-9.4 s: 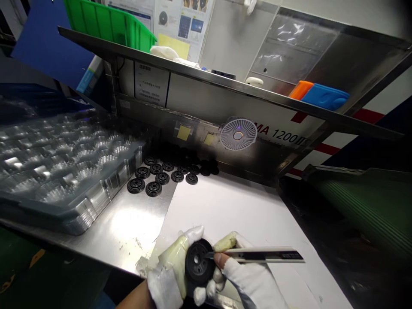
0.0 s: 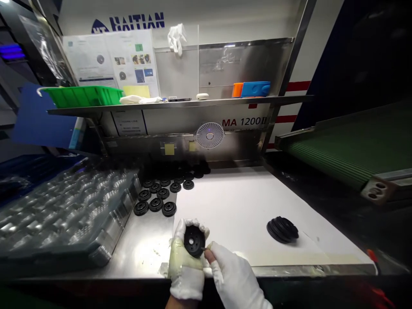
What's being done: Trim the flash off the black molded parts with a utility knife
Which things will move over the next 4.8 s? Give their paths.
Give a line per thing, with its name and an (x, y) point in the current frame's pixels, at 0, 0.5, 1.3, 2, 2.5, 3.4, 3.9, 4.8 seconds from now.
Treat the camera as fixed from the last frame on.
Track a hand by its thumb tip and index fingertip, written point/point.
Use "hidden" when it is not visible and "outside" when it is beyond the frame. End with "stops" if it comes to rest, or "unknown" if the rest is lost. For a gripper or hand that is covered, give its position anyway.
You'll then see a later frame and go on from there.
utility knife: (205, 249) (219, 224) (214, 230) (211, 235) (210, 235) (215, 233) (215, 235) (248, 247)
black molded disc: (194, 241) (208, 223) (203, 222) (201, 225) (201, 224) (202, 228) (203, 229) (200, 224)
left hand: (189, 221)/(190, 225) (204, 204)/(205, 203) (200, 202)/(198, 203) (197, 209)/(194, 203) (196, 206)/(194, 206) (200, 209)/(199, 205) (201, 210)/(203, 206) (198, 206)/(199, 203)
right hand: (208, 250)/(208, 262) (224, 225)/(224, 236) (215, 231)/(215, 243) (212, 235)/(211, 247) (212, 236)/(210, 247) (217, 236)/(215, 245) (218, 238)/(215, 245) (249, 253)/(241, 244)

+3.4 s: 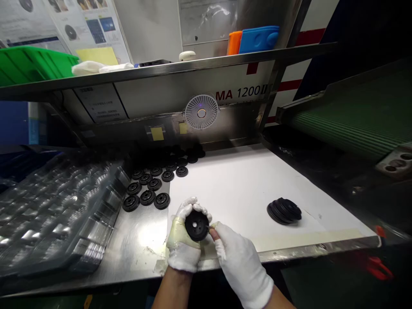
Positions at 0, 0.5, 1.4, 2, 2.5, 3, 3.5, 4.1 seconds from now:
utility knife: (212, 228) (212, 230) (249, 243) (241, 256) (318, 212) (333, 193) (240, 229) (235, 242)
black molded disc: (196, 225) (197, 225) (193, 219) (200, 221) (187, 205) (178, 193) stops
black molded disc: (288, 209) (288, 209) (288, 209) (288, 209) (290, 207) (309, 195) (221, 246) (201, 221)
left hand: (192, 205)/(191, 200) (193, 205)/(195, 200) (190, 201)/(191, 197) (198, 198)/(200, 197) (197, 194)/(197, 188) unknown
right hand: (213, 233)/(212, 241) (214, 234)/(211, 240) (252, 251)/(241, 240) (238, 259)/(236, 259) (299, 224)/(293, 199) (313, 197)/(304, 186) (226, 227)/(227, 237) (227, 240)/(237, 257)

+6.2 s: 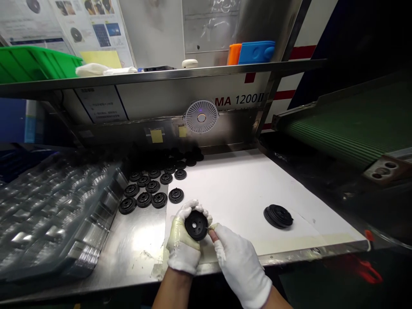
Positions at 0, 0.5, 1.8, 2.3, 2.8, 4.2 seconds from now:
utility knife: (211, 228) (209, 228) (205, 235) (207, 232) (205, 236) (203, 242)
right hand: (213, 234)/(211, 241) (211, 234)/(211, 244) (208, 238)/(207, 247) (209, 238)/(207, 245) (209, 240)/(207, 247) (209, 244)/(208, 254)

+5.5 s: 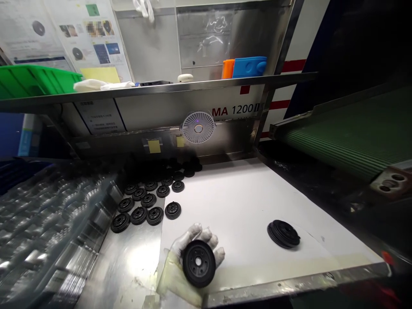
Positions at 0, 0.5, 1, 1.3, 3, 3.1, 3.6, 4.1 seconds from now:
utility knife: hidden (281, 267) (274, 273) (312, 279) (269, 284) (266, 283) (258, 277) (252, 274)
black molded disc: (199, 263) (202, 278) (198, 277) (199, 273) (199, 278) (200, 279) (200, 286) (200, 289)
left hand: (193, 232)/(197, 228) (188, 254)/(196, 229) (189, 240)/(197, 233) (192, 247)/(197, 241) (191, 259)/(193, 244) (196, 263)/(193, 244) (193, 263)/(197, 252) (193, 263)/(202, 258)

